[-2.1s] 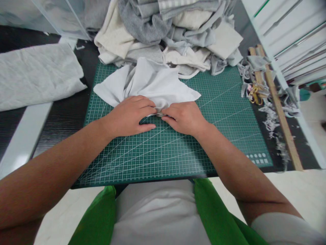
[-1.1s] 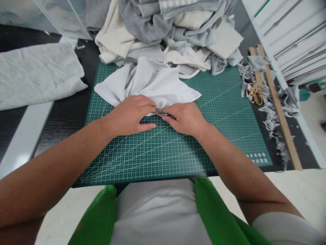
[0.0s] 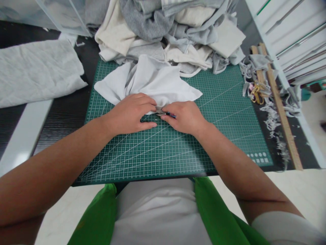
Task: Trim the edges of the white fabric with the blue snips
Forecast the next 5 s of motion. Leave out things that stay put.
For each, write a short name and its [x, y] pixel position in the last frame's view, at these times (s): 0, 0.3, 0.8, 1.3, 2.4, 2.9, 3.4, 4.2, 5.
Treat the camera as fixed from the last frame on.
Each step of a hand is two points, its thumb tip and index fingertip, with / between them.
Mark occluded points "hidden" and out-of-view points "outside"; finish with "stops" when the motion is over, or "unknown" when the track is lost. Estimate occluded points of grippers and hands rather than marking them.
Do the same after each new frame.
white fabric piece: [150, 83] [151, 83] [151, 83] [151, 83] [161, 88] [160, 87] [159, 86] [157, 90] [156, 88]
blue thread snips: [165, 114] [164, 114] [173, 109] [184, 104] [198, 99] [188, 114] [180, 117] [187, 119] [178, 119]
left hand: [157, 125]/[156, 113] [157, 124]/[156, 111] [156, 125]/[158, 110] [156, 125]/[156, 113] [144, 99]/[142, 97] [153, 118]/[158, 113] [158, 126]/[163, 113] [161, 137]/[165, 125] [158, 128]/[161, 124]
right hand: [162, 116]/[163, 113] [162, 114]/[165, 116] [166, 111]/[167, 102] [177, 108]/[178, 103] [193, 100]/[190, 99] [185, 115]/[178, 113] [181, 119]/[175, 119] [181, 124]/[180, 118] [173, 121]/[175, 120]

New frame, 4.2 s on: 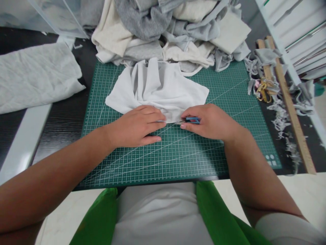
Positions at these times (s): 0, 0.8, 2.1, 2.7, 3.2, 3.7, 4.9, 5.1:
blue thread snips: [187, 120] [179, 120] [178, 121] [181, 121] [180, 119] stops
left hand: [161, 140]/[165, 127] [158, 130]/[161, 125] stops
right hand: [182, 126]/[181, 119] [173, 122]/[176, 121] [173, 121]/[177, 121] [174, 124]/[177, 121] [173, 122]/[175, 119] [172, 121]/[176, 119] stops

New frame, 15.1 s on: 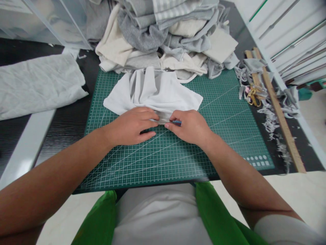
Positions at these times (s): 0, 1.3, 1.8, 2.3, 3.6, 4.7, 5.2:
blue thread snips: [173, 122] [179, 121] [177, 124] [176, 124] [175, 122] [177, 125] [174, 124]
right hand: [166, 123]/[170, 123] [173, 123]/[175, 120] [172, 125]/[176, 124] [170, 125]/[176, 125] [169, 121]/[174, 121] [171, 126]/[176, 124] [169, 125]/[174, 123]

